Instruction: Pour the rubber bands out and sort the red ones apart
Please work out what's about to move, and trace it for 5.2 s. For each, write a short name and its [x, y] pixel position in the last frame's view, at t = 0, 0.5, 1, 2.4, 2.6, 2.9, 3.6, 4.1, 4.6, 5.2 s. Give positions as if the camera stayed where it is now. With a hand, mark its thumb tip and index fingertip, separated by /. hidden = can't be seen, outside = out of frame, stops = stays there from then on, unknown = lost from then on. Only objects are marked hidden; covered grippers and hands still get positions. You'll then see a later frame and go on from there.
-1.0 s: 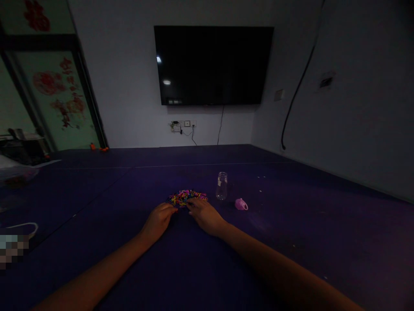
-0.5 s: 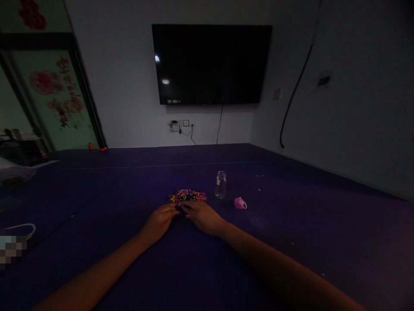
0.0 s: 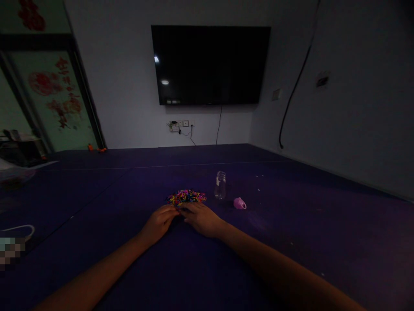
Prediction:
small bunch of red rubber bands: hidden [178, 212] [195, 244] [185, 244] stops
red rubber band: hidden hidden hidden hidden hidden [192, 202] [186, 209] [187, 210] [187, 214] [186, 235]
left hand: [175, 214]/[182, 216] [175, 215]/[183, 215] [192, 240]/[198, 244] [179, 217]/[183, 220] [179, 217]/[183, 218] [179, 218]/[186, 211] [177, 222]/[190, 212] [178, 221]/[191, 213] [179, 223]/[192, 218] [175, 223]/[182, 227]
right hand: [184, 222]/[178, 215] [192, 209]/[188, 202] [205, 194]/[200, 199] [200, 197]/[194, 201] [198, 198]/[194, 204] [193, 206]/[189, 211] [191, 212]/[183, 213] [192, 211]/[185, 214] [191, 214]/[185, 216] [191, 223]/[184, 224]

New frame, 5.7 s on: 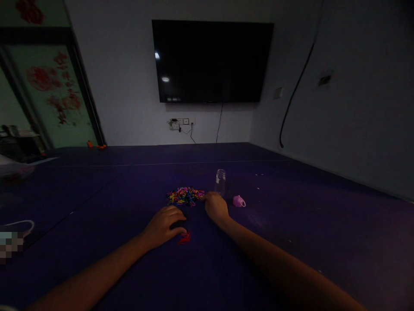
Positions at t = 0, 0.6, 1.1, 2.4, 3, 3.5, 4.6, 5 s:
red rubber band: hidden hidden hidden [180, 213] [179, 225] [183, 234] hidden hidden
left hand: [188, 232]/[188, 222] [185, 222]/[187, 222] [184, 220]/[187, 221] [180, 214]/[180, 215] [180, 221]/[180, 228] [183, 233]/[182, 238] [182, 217]/[183, 208] [183, 218]/[185, 209]
right hand: [208, 201]/[201, 201] [205, 205]/[195, 205] [204, 205]/[195, 204] [188, 218]/[179, 217] [203, 202]/[193, 201] [204, 204]/[192, 199] [201, 204]/[193, 200] [196, 211]/[185, 208]

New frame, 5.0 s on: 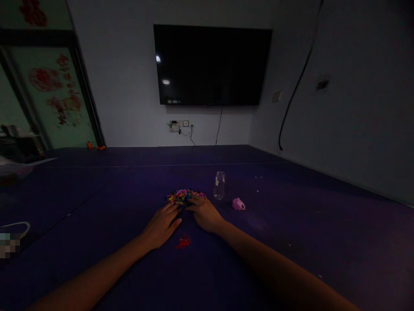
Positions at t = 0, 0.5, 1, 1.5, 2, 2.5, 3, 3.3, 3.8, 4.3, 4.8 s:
left hand: [181, 220]/[184, 212] [182, 221]/[183, 214] [184, 223]/[186, 211] [182, 222]/[182, 211] [182, 222]/[181, 209] [178, 217]/[177, 206] [180, 220]/[182, 211] [180, 220]/[182, 210] [179, 220]/[182, 210] [178, 219]/[181, 212] [176, 216]/[181, 219]
right hand: [195, 214]/[184, 210] [199, 206]/[190, 198] [201, 205]/[192, 203] [195, 212]/[184, 208] [196, 212]/[183, 209] [203, 204]/[197, 204] [200, 209]/[190, 209] [200, 209]/[189, 204] [199, 207]/[189, 204] [196, 208]/[187, 207] [191, 216]/[181, 216]

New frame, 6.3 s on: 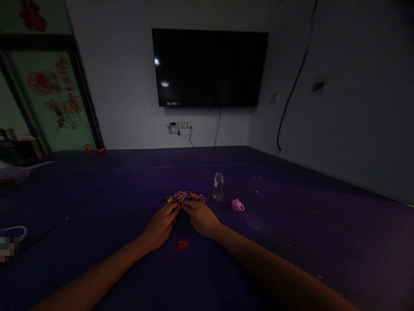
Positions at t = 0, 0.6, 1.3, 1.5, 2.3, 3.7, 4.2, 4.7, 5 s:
red rubber band: hidden hidden hidden hidden [182, 207] [181, 237] hidden hidden hidden
left hand: [172, 220]/[184, 209] [170, 221]/[185, 208] [170, 221]/[185, 210] [170, 220]/[185, 209] [171, 219]/[186, 210] [179, 233]/[184, 239] [168, 214]/[173, 211] stops
right hand: [191, 215]/[179, 208] [191, 215]/[178, 208] [191, 216]/[177, 208] [191, 215]/[178, 208] [193, 214]/[180, 211] [205, 200]/[196, 197] [204, 201]/[196, 201] [205, 201]/[200, 202] [205, 204]/[200, 205]

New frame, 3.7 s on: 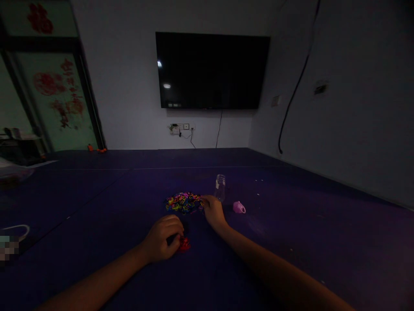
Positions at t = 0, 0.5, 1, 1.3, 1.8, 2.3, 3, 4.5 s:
red rubber band: hidden hidden hidden hidden [195, 203] [196, 203] [183, 238] hidden
left hand: [180, 235]/[185, 241] [169, 215]/[174, 213] [171, 216]/[176, 214] [171, 216]/[176, 215] [171, 217]/[176, 215] [171, 217]/[176, 215] [174, 214]/[174, 206] [167, 206]/[172, 201]
right hand: [206, 202]/[198, 199] [205, 203]/[197, 203] [206, 203]/[201, 203] [206, 206]/[201, 207] [203, 206]/[193, 204] [202, 206]/[192, 204] [184, 235]/[182, 238] [194, 216]/[188, 214]

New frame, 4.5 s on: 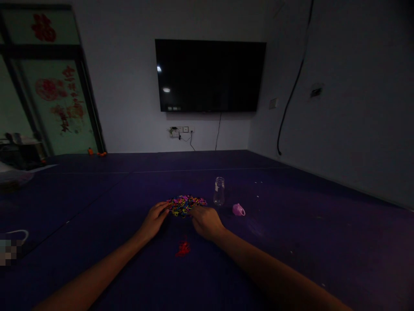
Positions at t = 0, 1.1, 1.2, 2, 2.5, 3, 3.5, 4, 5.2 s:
left hand: [167, 209]/[172, 204] [176, 218]/[177, 205] [176, 218]/[177, 206] [176, 217]/[178, 210] [176, 217]/[178, 210] [176, 218]/[178, 210] [171, 211]/[174, 204] [175, 221]/[182, 211] [176, 223]/[183, 210]

